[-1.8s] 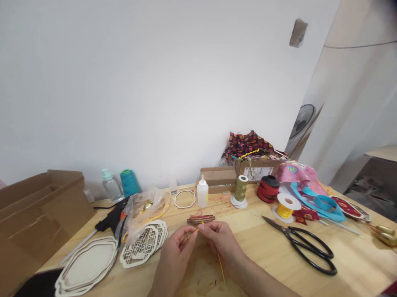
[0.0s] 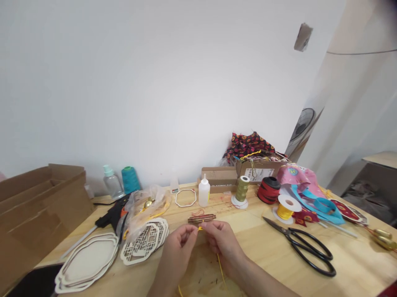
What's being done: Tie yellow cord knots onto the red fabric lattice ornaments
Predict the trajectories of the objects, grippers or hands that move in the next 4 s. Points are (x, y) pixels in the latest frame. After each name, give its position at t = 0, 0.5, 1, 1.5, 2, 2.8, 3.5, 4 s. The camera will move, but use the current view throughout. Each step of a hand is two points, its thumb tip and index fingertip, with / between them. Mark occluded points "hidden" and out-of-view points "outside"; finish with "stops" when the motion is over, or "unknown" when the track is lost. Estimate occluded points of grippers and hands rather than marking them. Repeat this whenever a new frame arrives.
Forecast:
left hand: (199, 230)/(202, 231) (200, 228)/(203, 231) (201, 229)/(206, 229) (202, 233)/(208, 224) (203, 231)/(208, 232) (197, 229)/(198, 222) (201, 232)/(198, 221) (196, 228)/(193, 217)
right hand: (203, 222)/(213, 236) (200, 223)/(204, 235) (204, 219)/(208, 236) (205, 228)/(201, 228) (205, 235)/(194, 234) (202, 231)/(196, 235) (199, 229)/(198, 234) (284, 215)/(262, 247)

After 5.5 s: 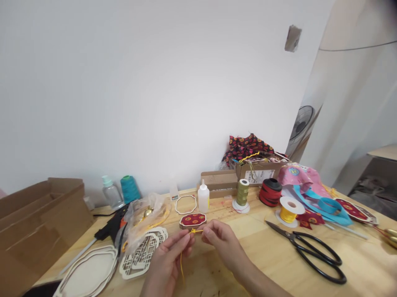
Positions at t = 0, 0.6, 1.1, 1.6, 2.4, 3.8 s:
left hand: (190, 238)/(188, 231) (193, 235)/(195, 238) (190, 233)/(194, 235) (196, 237)/(196, 233) (197, 238)/(200, 232) (199, 234)/(203, 232)
right hand: (203, 227)/(205, 237) (206, 222)/(204, 229) (208, 219)/(208, 225) (196, 234)/(198, 246) (198, 232)/(194, 242) (201, 227)/(207, 239)

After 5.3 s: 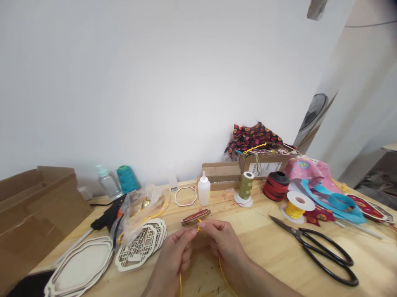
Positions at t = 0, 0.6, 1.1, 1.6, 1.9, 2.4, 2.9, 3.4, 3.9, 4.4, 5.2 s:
left hand: (196, 227)/(197, 237) (198, 229)/(201, 233) (197, 228)/(200, 228) (199, 229)/(202, 224) (199, 232)/(202, 224) (199, 231)/(202, 229) (198, 229)/(201, 235) (199, 230)/(203, 230) (199, 232)/(203, 226) (199, 231)/(200, 244) (196, 228)/(200, 234)
right hand: (199, 223)/(199, 230) (201, 223)/(199, 231) (198, 227)/(194, 233) (201, 220)/(201, 232) (202, 222)/(201, 233) (201, 222)/(198, 232) (199, 224)/(197, 232) (201, 221)/(201, 237) (205, 228)/(198, 229) (201, 237)/(191, 234) (200, 233)/(197, 233)

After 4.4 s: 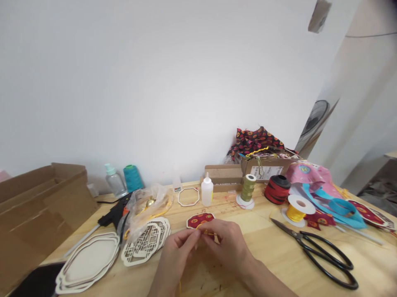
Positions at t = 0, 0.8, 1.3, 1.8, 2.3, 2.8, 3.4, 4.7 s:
red fabric lattice ornament: (200, 220) (198, 219) (198, 219) (198, 215) (193, 213) (181, 223) (188, 216) (201, 218)
yellow cord: (203, 231) (199, 231) (199, 231) (195, 229) (196, 228) (194, 228) (201, 227) (203, 240)
left hand: (203, 230)/(204, 242) (200, 226)/(204, 232) (201, 227)/(203, 233) (196, 227)/(194, 219) (195, 226)/(193, 228) (198, 229)/(195, 228) (198, 226)/(193, 224) (198, 227)/(195, 222)
right hand: (205, 236)/(195, 232) (204, 231)/(201, 231) (202, 224)/(202, 247) (197, 237)/(190, 240) (198, 231)/(191, 230) (199, 231)/(192, 227) (201, 225)/(200, 234) (300, 198)/(281, 237)

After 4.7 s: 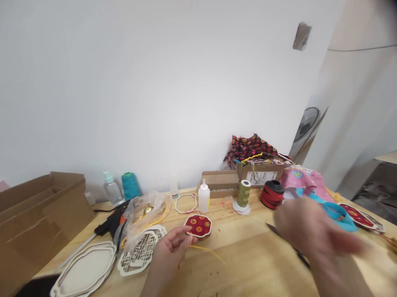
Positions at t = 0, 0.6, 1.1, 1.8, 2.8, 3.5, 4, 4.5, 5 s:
yellow cord: (200, 247) (195, 239) (195, 241) (196, 240) (199, 239) (201, 242) (200, 240) (197, 237) (198, 237)
left hand: (195, 234)/(193, 229) (195, 237)/(192, 235) (192, 242)/(190, 242) (194, 236)/(199, 243) (199, 240)/(199, 246) (201, 242)/(204, 244) (201, 240)/(205, 244) (197, 235)/(200, 241) (198, 234)/(206, 235)
right hand: (287, 204)/(271, 241) (196, 230)/(191, 245) (194, 241)/(193, 252) (200, 236)/(198, 248) (202, 228)/(201, 236) (202, 226)/(202, 241) (202, 227)/(200, 246) (199, 231)/(198, 246) (198, 231)/(195, 241)

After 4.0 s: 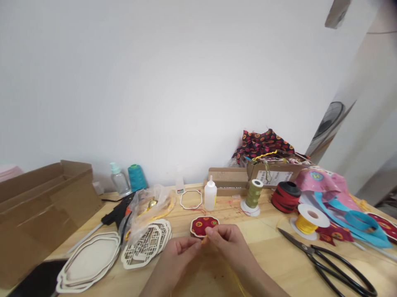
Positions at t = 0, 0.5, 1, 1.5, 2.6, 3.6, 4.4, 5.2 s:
left hand: (206, 240)/(209, 245) (201, 235)/(205, 240) (203, 234)/(211, 236) (204, 234)/(210, 237) (204, 241)/(215, 238) (203, 239)/(212, 248) (203, 238)/(210, 251) (196, 234)/(197, 225)
right hand: (207, 227)/(204, 247) (203, 230)/(202, 246) (203, 230)/(200, 241) (203, 228)/(198, 233) (207, 231)/(205, 241) (214, 221)/(212, 235) (205, 241)/(198, 246) (204, 240)/(199, 243)

